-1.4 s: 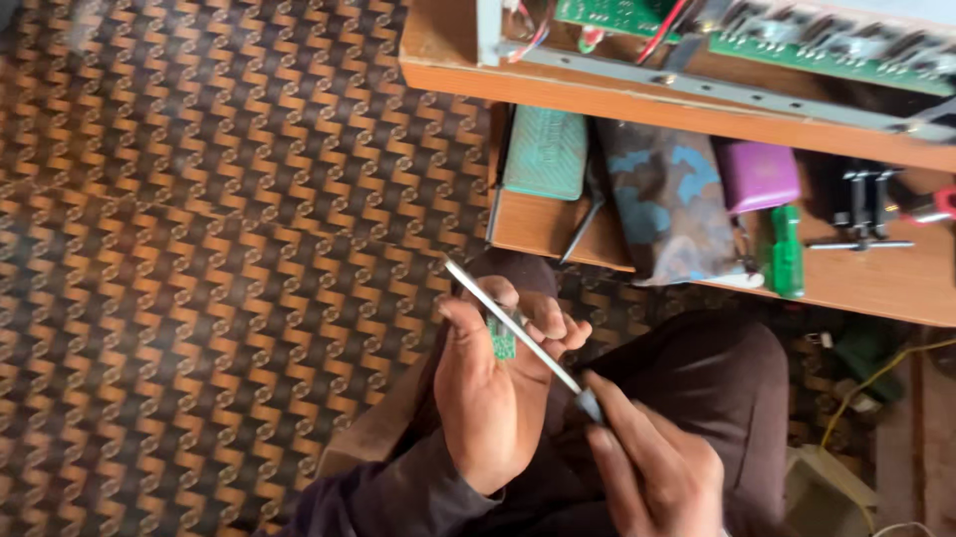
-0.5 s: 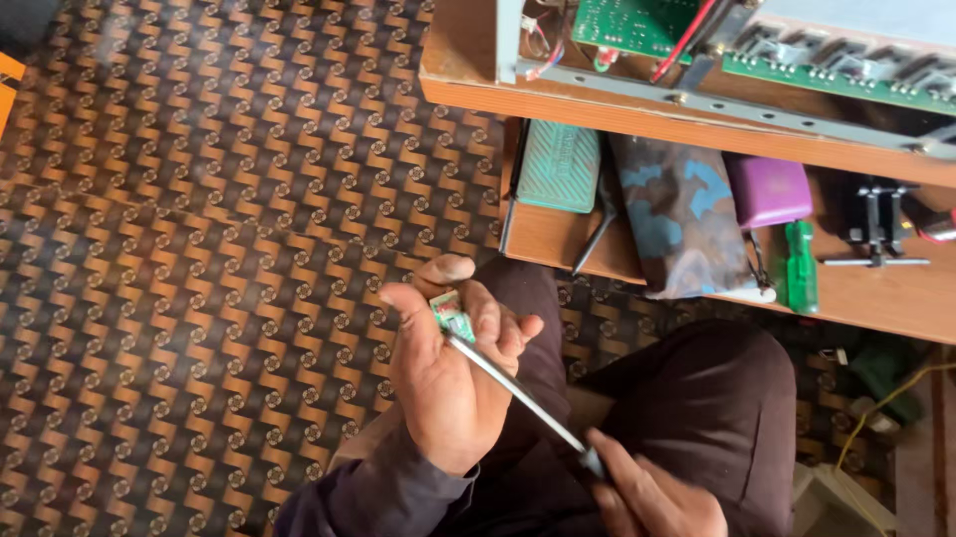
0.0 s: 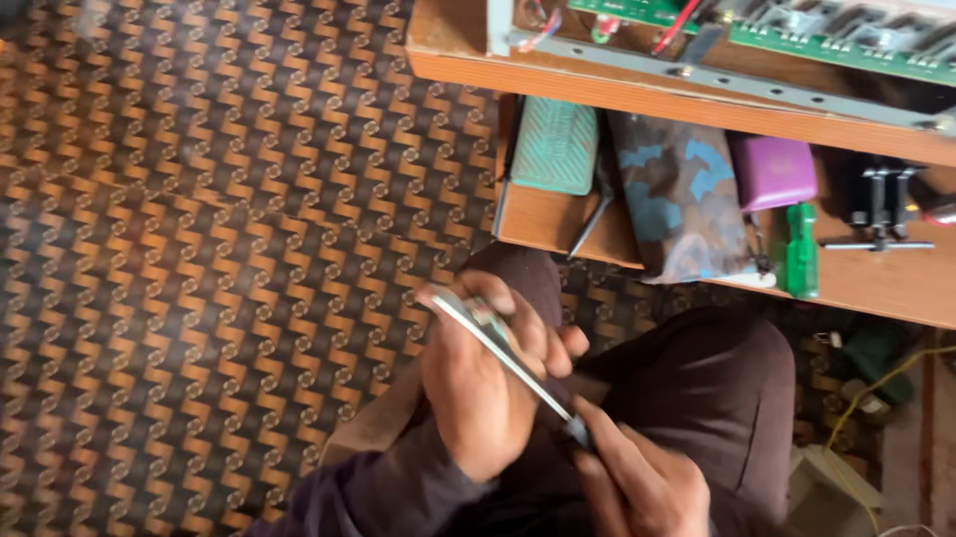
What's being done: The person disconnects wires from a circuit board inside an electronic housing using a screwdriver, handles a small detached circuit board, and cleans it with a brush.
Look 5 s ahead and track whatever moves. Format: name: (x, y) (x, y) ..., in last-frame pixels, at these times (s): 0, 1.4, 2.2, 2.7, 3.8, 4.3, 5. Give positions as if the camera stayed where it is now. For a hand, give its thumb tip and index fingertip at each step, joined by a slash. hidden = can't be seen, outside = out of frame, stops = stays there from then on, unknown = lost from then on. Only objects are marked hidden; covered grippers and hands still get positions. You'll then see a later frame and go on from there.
curved cleaning brush with dark handle: (529, 382) (590, 383) (567, 396) (560, 398) (591, 432) (568, 414) (597, 398)
small green circuit board: (491, 325) (483, 321) (484, 323) (486, 331) (514, 364) (535, 388) (505, 355)
left hand: (427, 299)/(503, 307) (422, 304)/(501, 301) (426, 312)/(506, 298) (417, 312)/(526, 263) (453, 336)/(568, 337) (471, 368)/(588, 354) (443, 342)/(554, 320)
right hand: (587, 449)/(583, 411) (654, 485)/(616, 455) (636, 488)/(607, 467) (639, 494)/(607, 468) (639, 496)/(635, 449) (630, 495)/(626, 450) (639, 500)/(643, 452)

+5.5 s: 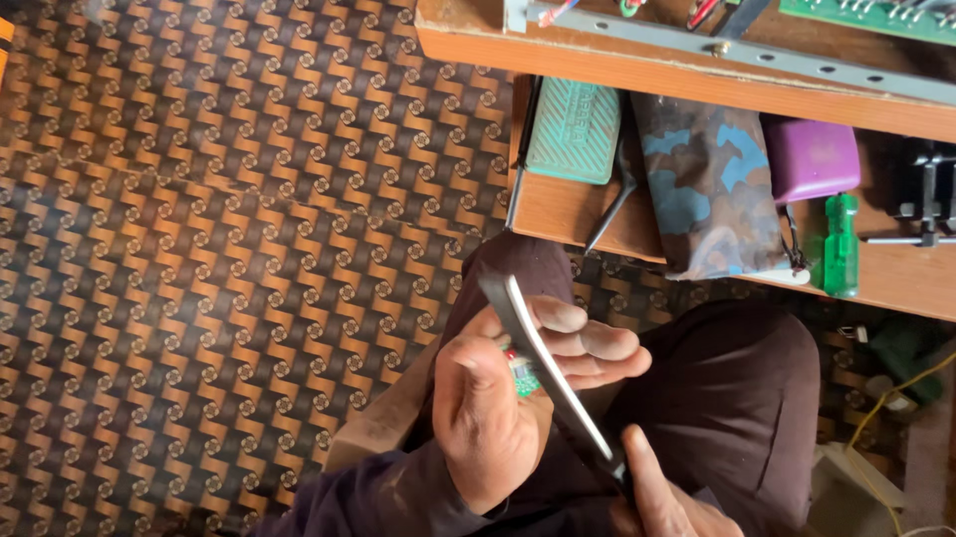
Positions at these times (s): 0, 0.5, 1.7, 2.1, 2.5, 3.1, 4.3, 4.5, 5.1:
curved cleaning brush with dark handle: (568, 403) (559, 386) (698, 345) (628, 404) (613, 361) (668, 372) (750, 292) (743, 326) (666, 394)
small green circuit board: (521, 373) (535, 381) (569, 334) (558, 323) (582, 342) (576, 344) (614, 384) (589, 369) (563, 351)
left hand: (464, 354)/(578, 319) (471, 354)/(568, 321) (568, 335)/(598, 321) (553, 318)/(589, 294) (589, 346)/(613, 308) (584, 342)/(616, 307) (633, 387)/(666, 367) (604, 378)/(628, 340) (578, 372)/(589, 333)
right hand: (632, 489)/(642, 429) (614, 462)/(625, 412) (730, 466)/(739, 401) (688, 496)/(707, 446) (669, 481)/(676, 444) (711, 505)/(723, 442) (764, 446)/(817, 390) (770, 467)/(816, 410) (727, 493)/(737, 456)

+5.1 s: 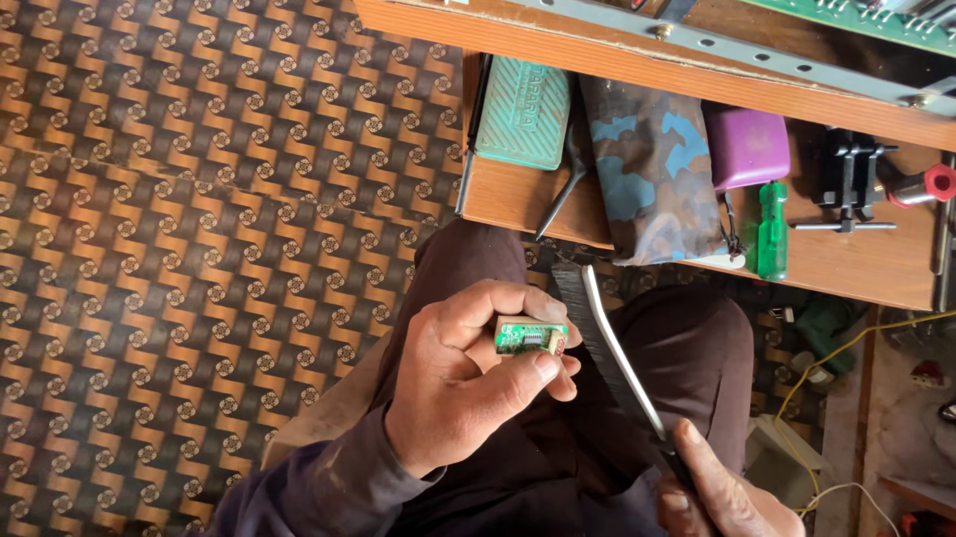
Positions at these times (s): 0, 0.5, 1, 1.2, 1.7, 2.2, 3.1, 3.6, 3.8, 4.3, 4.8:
curved cleaning brush with dark handle: (624, 380) (671, 332) (617, 332) (585, 385) (537, 407) (524, 382) (539, 49) outside outside (659, 147) (502, 368)
small green circuit board: (530, 337) (549, 359) (590, 361) (550, 320) (529, 321) (538, 317) (485, 296) (492, 296) (491, 295) (489, 297) (550, 319)
left hand: (545, 358)/(555, 319) (586, 381)/(585, 320) (600, 385)/(599, 308) (556, 355)/(567, 274) (523, 356)/(544, 275) (476, 330)/(547, 283) (499, 293)/(517, 268) (504, 294)/(522, 274) (505, 296)/(523, 275) (496, 291)/(516, 273) (509, 331)/(572, 283)
right hand: (679, 472)/(689, 437) (702, 460)/(731, 397) (659, 444)/(678, 394) (642, 473)/(646, 427) (618, 469)/(621, 432) (600, 462)/(597, 435) (596, 224)/(598, 111) (623, 154)/(626, 42) (659, 172)/(639, 58) (848, 339)/(803, 209) (558, 439)/(554, 402)

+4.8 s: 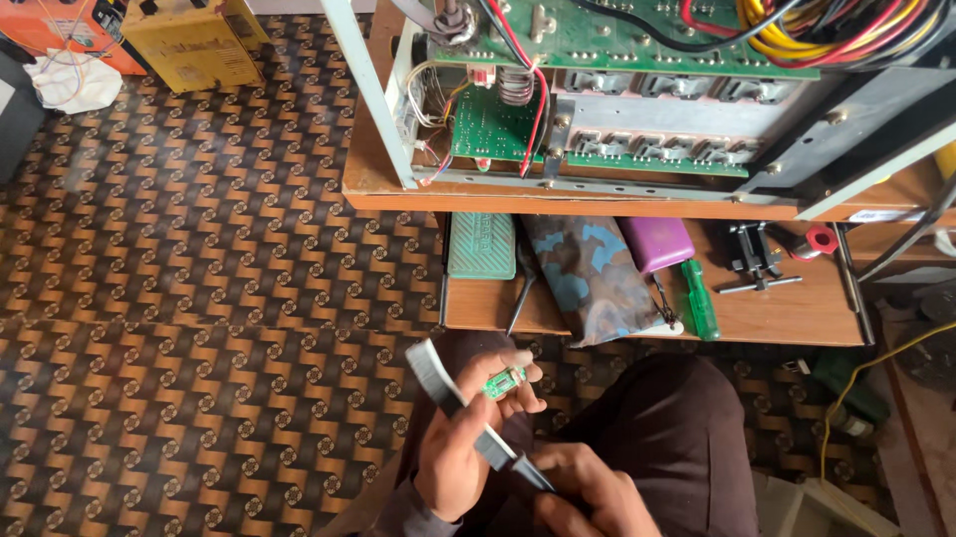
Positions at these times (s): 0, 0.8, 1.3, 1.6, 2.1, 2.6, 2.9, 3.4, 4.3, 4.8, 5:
curved cleaning brush with dark handle: (481, 433) (369, 353) (378, 307) (376, 292) (380, 271) (385, 256) (388, 256) (381, 239) stops
small green circuit board: (503, 382) (381, 305) (388, 254) (391, 240) (396, 232) (402, 216) stops
thin wires with small white connector: (432, 175) (416, 191) (403, 180) (412, 192) (412, 199) (411, 212) stops
left hand: (470, 393)/(520, 354) (386, 329)/(373, 265) (394, 278)/(376, 224) (393, 257)/(390, 212) (376, 222)/(403, 234) (394, 210)/(418, 227) (396, 211)/(418, 227) (399, 198)/(406, 218) stops
right hand: (545, 500)/(537, 465) (449, 205)/(433, 169) (422, 199)/(418, 169) (429, 193)/(423, 184) (429, 199)/(424, 185) (432, 205)/(420, 196) stops

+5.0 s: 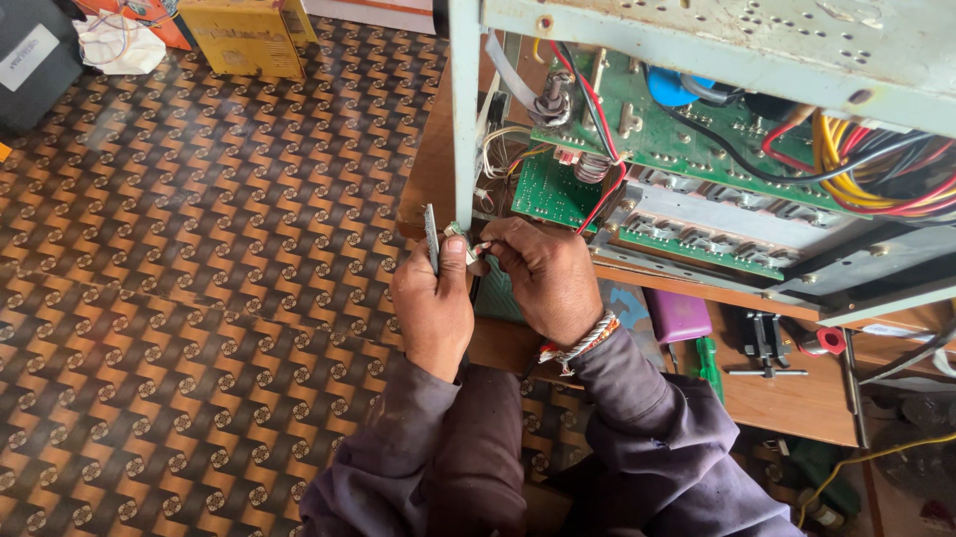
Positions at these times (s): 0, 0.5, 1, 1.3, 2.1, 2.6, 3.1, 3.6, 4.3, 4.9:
curved cleaning brush with dark handle: (436, 264) (436, 264) (437, 265) (436, 264) (442, 265) (447, 265) (449, 266) (456, 264) (453, 271) (447, 273)
small green circuit board: (463, 243) (463, 242) (464, 242) (463, 241) (468, 243) (474, 242) (486, 243) (492, 239) (499, 200) (494, 193)
thin wires with small white connector: (481, 248) (481, 248) (480, 249) (480, 247) (484, 248) (488, 245) (502, 240) (509, 238) hidden hidden
left hand: (459, 236)/(466, 248) (461, 235)/(467, 245) (461, 233)/(463, 241) (459, 233)/(467, 245) (468, 235)/(471, 242) (471, 234)/(472, 243) (480, 238)/(486, 249) (490, 239)/(495, 244) (484, 243)/(484, 214) (480, 248)/(472, 219)
right hand: (494, 244)/(488, 234) (493, 247)/(486, 232) (491, 248)/(487, 232) (494, 246)/(487, 230) (493, 246)/(489, 231) (498, 248)/(488, 228) (493, 261)/(502, 232) (503, 254)/(511, 234) (496, 230)/(514, 207) (494, 220)/(509, 206)

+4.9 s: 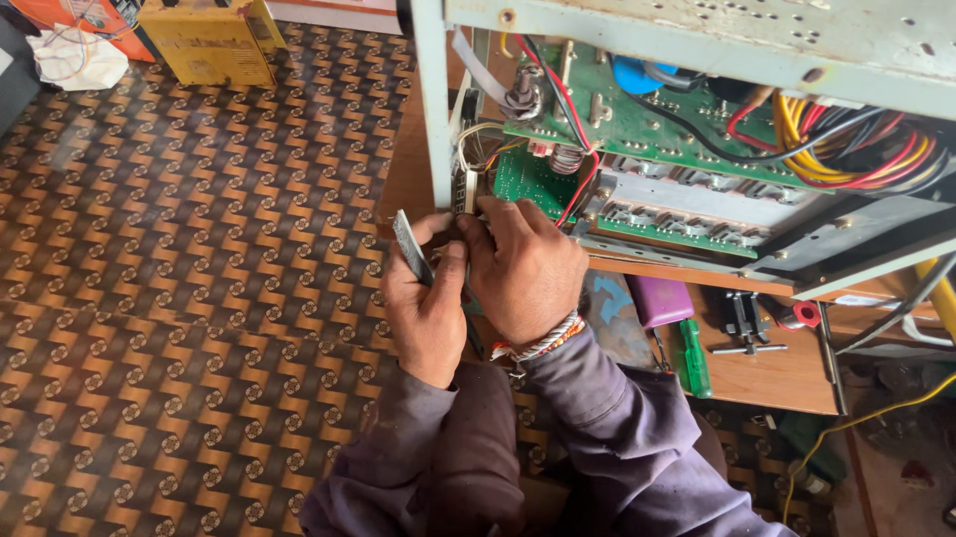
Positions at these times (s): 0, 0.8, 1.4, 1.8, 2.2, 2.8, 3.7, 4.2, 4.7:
curved cleaning brush with dark handle: (426, 274) (427, 272) (424, 272) (423, 272) (423, 275) (418, 273) (409, 209) (416, 220) (416, 364)
left hand: (457, 247)/(447, 218) (457, 246)/(453, 223) (455, 244)/(453, 228) (456, 243)/(451, 230) (456, 246)/(451, 230) (452, 246)/(447, 231) (443, 203)/(430, 189) (441, 219)/(433, 172) (382, 346)/(444, 329)
right hand: (469, 219)/(482, 204) (462, 188)/(474, 177) (466, 179)/(482, 168) (476, 181)/(478, 167) (465, 172)/(485, 164) (479, 183)/(478, 157) (463, 168)/(480, 175) (463, 166)/(480, 159) (499, 421)/(515, 365)

